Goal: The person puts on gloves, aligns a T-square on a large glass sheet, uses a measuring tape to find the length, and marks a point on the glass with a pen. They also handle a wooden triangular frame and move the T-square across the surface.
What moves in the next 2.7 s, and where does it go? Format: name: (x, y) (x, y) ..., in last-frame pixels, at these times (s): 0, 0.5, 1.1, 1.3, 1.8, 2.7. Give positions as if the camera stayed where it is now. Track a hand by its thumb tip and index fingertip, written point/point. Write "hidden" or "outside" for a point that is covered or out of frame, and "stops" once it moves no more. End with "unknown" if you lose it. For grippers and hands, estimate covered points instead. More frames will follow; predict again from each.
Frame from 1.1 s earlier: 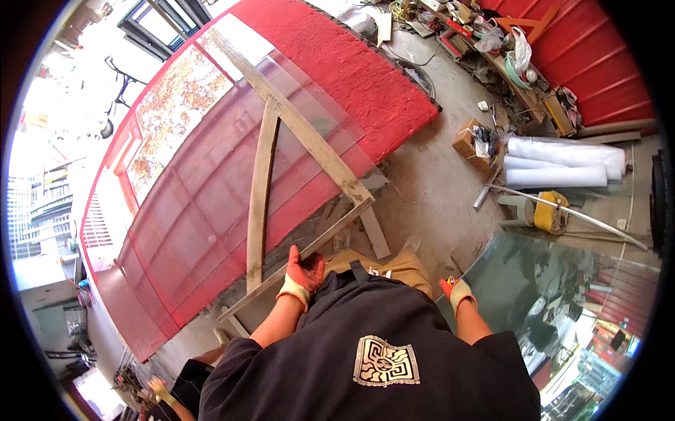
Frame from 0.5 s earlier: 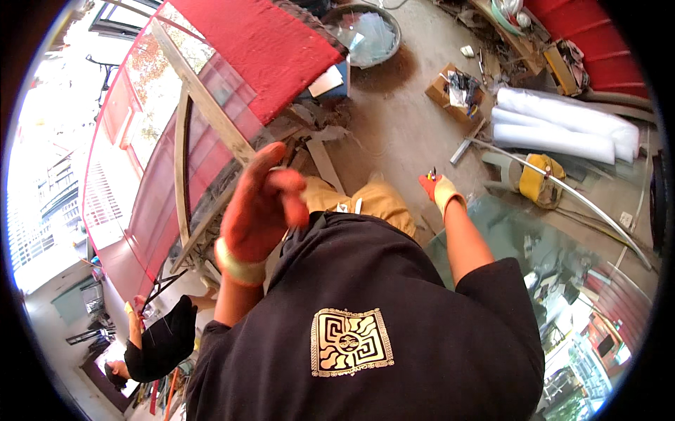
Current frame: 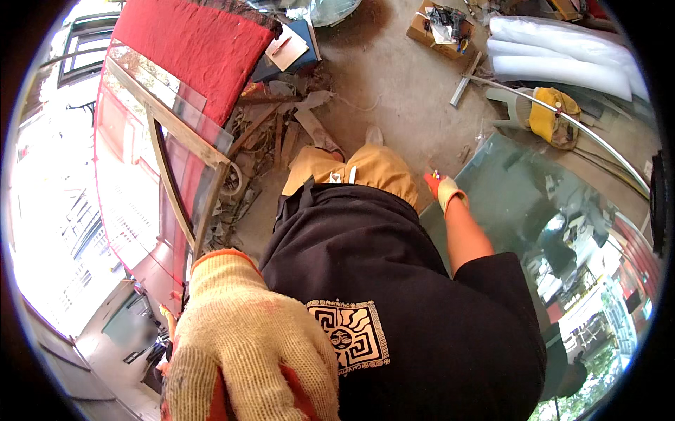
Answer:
small yellow and black hand tool: (435, 175) (433, 158) (435, 163) (436, 170) (412, 147) (258, 171)
right hand: (424, 177)/(437, 182) (422, 159)/(434, 166) (424, 167)/(435, 172) (427, 175)/(433, 177) (410, 136)/(405, 145) (231, 169)/(256, 173)

